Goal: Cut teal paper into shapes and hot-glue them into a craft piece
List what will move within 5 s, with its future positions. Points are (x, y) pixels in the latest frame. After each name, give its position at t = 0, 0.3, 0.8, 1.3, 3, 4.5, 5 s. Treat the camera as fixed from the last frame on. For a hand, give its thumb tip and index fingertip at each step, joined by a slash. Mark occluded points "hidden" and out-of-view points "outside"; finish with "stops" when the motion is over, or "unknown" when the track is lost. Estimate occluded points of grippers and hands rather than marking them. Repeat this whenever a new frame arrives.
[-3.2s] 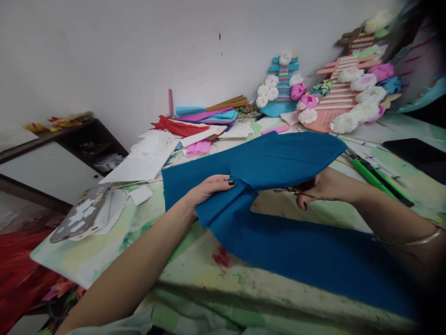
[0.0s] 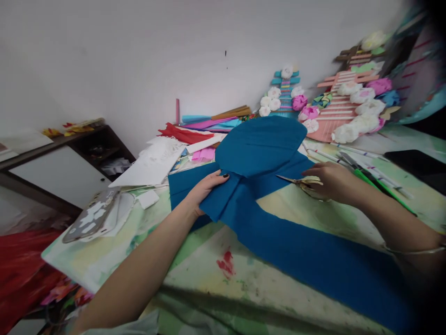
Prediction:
round teal paper-covered craft piece: (258, 149) (243, 143) (233, 146) (235, 127) (257, 183) (246, 175) (245, 177)
long teal paper strip: (314, 259) (312, 240) (310, 228) (309, 237) (304, 261) (306, 224) (324, 207)
left hand: (230, 176)/(237, 168) (224, 172)/(229, 162) (226, 174)/(228, 164) (229, 173)/(231, 163) (241, 208)/(227, 180) (237, 197)/(220, 173) (253, 203)/(239, 195)

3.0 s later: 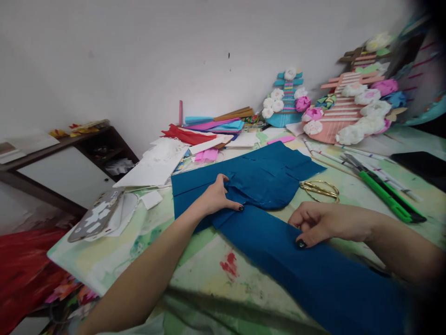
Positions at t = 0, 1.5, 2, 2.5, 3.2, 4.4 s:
round teal paper-covered craft piece: (261, 184) (249, 176) (249, 178) (253, 176) stops
long teal paper strip: (310, 264) (311, 226) (329, 209) (320, 196) (320, 198) (319, 203)
left hand: (244, 209)/(230, 182) (240, 199)/(223, 174) (257, 205)/(242, 197) (246, 188)/(237, 209) (250, 201)/(242, 210) (196, 167)/(194, 157)

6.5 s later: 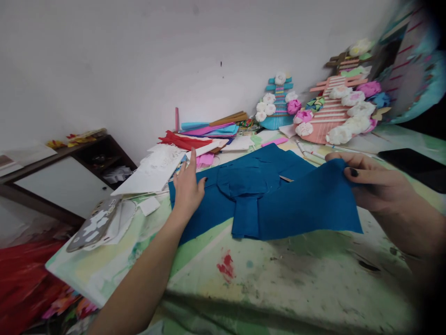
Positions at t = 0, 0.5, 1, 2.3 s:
round teal paper-covered craft piece: (248, 181) (250, 180) (252, 165) (255, 177)
long teal paper strip: (311, 205) (312, 205) (310, 206) (292, 247)
left hand: (212, 178)/(201, 159) (262, 217)/(237, 212) (252, 207)/(242, 202) (241, 210)/(225, 196)
right hand: (345, 173)/(333, 167) (351, 171)/(332, 164) (348, 175)/(331, 165) (298, 237)/(304, 238)

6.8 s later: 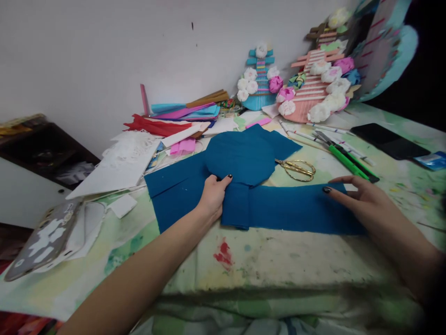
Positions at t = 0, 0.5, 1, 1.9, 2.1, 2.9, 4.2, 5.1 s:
gold scissors: (295, 168) (295, 168) (295, 168) (295, 168) (295, 168) (284, 162) (286, 165) (286, 165)
long teal paper strip: (296, 207) (294, 208) (294, 208) (300, 209) (301, 209) (286, 217) stops
left hand: (233, 175)/(228, 176) (232, 177)/(230, 173) (234, 179)/(233, 177) (259, 212)/(265, 201) (265, 225)/(263, 200) (281, 243)/(257, 199) (282, 242)/(256, 199) unknown
right hand: (325, 189)/(330, 183) (337, 192)/(338, 184) (339, 192)/(339, 185) (334, 194)/(336, 188) (335, 195)/(340, 188) (284, 164)/(284, 163) (254, 181)/(251, 184) (251, 184)/(252, 188)

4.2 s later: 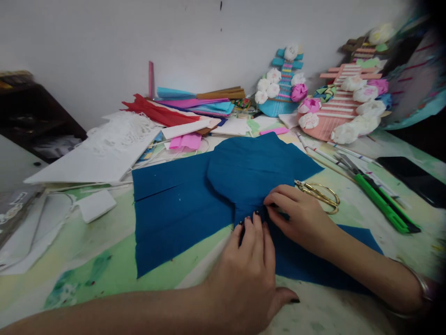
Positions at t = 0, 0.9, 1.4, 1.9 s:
right hand: (270, 205)/(264, 207) (266, 209)/(264, 212) (262, 208)/(260, 210) (263, 212)/(259, 211)

